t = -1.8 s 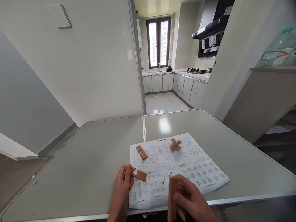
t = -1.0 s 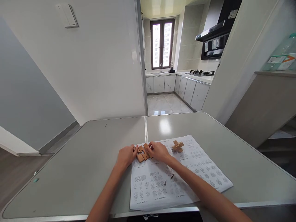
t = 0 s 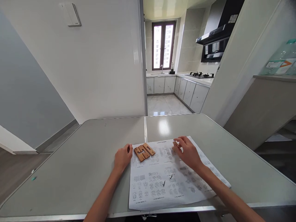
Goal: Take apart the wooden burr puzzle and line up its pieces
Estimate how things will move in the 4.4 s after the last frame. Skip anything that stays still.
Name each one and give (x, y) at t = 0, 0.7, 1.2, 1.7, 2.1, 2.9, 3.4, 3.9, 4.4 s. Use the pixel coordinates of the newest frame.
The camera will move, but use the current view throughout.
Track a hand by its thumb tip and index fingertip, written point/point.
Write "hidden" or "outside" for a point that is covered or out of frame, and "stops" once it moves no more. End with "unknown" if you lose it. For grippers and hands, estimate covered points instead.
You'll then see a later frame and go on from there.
light notched wooden piece: (175, 146) (171, 142) (154, 142) (151, 147) (150, 148) (150, 150) (151, 152) (152, 154) (154, 158)
light notched wooden piece: (175, 146) (171, 142) (155, 142) (152, 147) (152, 148) (152, 149) (153, 152) (154, 153) (155, 158)
light slotted wooden piece: (175, 146) (171, 142) (156, 142) (153, 147) (153, 148) (153, 149) (154, 151) (155, 153) (156, 158)
left hand: (131, 146)/(131, 153) (135, 145)/(132, 153) (154, 151)/(150, 139) (157, 155)/(153, 141) (157, 156)/(154, 142) (157, 157)/(155, 143) (158, 160)/(157, 144) (159, 161)/(158, 145) (162, 163)/(161, 147)
right hand: (176, 144)/(174, 142) (174, 140)/(173, 139) (160, 142)/(158, 140) (156, 149)/(153, 147) (157, 149)/(154, 151) (157, 147)/(152, 146) (158, 151)/(149, 149) (158, 153)/(150, 151) (158, 157)/(152, 156)

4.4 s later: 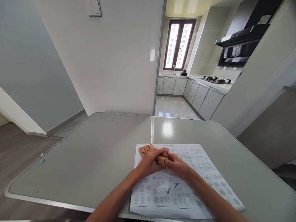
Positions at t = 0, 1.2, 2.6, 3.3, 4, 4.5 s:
light notched wooden piece: (160, 160) (160, 152) (161, 151) (159, 153) stops
light notched wooden piece: (161, 160) (166, 151) (166, 151) (164, 152) (168, 156) (170, 158)
light slotted wooden piece: (162, 160) (167, 152) (167, 150) (166, 150) (169, 156) (171, 158)
left hand: (168, 167)/(168, 150) (162, 154)/(161, 152) (159, 153)/(160, 150) (161, 149)/(160, 151) (164, 156)/(166, 153) (165, 157)/(167, 154)
right hand: (165, 160)/(158, 157) (167, 148)/(163, 153) (165, 149)/(165, 150) (167, 148)/(164, 151) (167, 148)/(164, 154) (167, 148)/(165, 157)

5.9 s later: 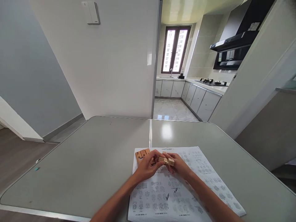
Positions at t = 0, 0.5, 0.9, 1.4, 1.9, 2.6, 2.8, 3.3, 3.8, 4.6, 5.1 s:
light notched wooden piece: (162, 159) (164, 160) (163, 158) (158, 149) (157, 150) (155, 156) (154, 156) (155, 157) (153, 158) (150, 157) (150, 157)
light notched wooden piece: (169, 160) (171, 160) (168, 157) (156, 158) (156, 158) (156, 158) (157, 158) (158, 157) (155, 156) stops
light slotted wooden piece: (169, 160) (172, 160) (170, 157) (163, 157) (162, 156) (160, 157) (158, 157) (162, 155) (159, 154) stops
left hand: (164, 162)/(163, 160) (164, 162)/(167, 160) (161, 159)/(164, 157) (155, 150)/(154, 149) (154, 147)/(153, 149) (156, 149)/(155, 152) (157, 151)/(156, 153) (162, 164)/(158, 151) (157, 160)/(157, 151) (124, 141)/(122, 143) (124, 150)/(121, 150)
right hand: (164, 153)/(165, 163) (165, 151)/(170, 164) (166, 149)/(171, 160) (163, 153)/(166, 159) (162, 153)/(163, 158) (163, 151)/(160, 156) (159, 157)/(159, 159) (164, 157)/(169, 161) (161, 158)/(160, 159) (163, 154)/(164, 159) (164, 157)/(169, 163)

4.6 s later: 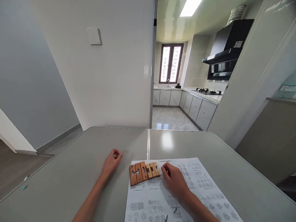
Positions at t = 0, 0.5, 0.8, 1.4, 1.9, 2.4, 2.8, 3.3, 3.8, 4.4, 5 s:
left hand: (122, 153)/(120, 156) (122, 163)/(118, 163) (122, 164)/(119, 164) (122, 163)/(119, 164) (121, 164)/(119, 165) (121, 163)/(119, 164) (120, 164)/(119, 164) (120, 164)/(119, 165) (120, 165)/(119, 166) stops
right hand: (163, 167)/(164, 174) (163, 171)/(169, 177) stops

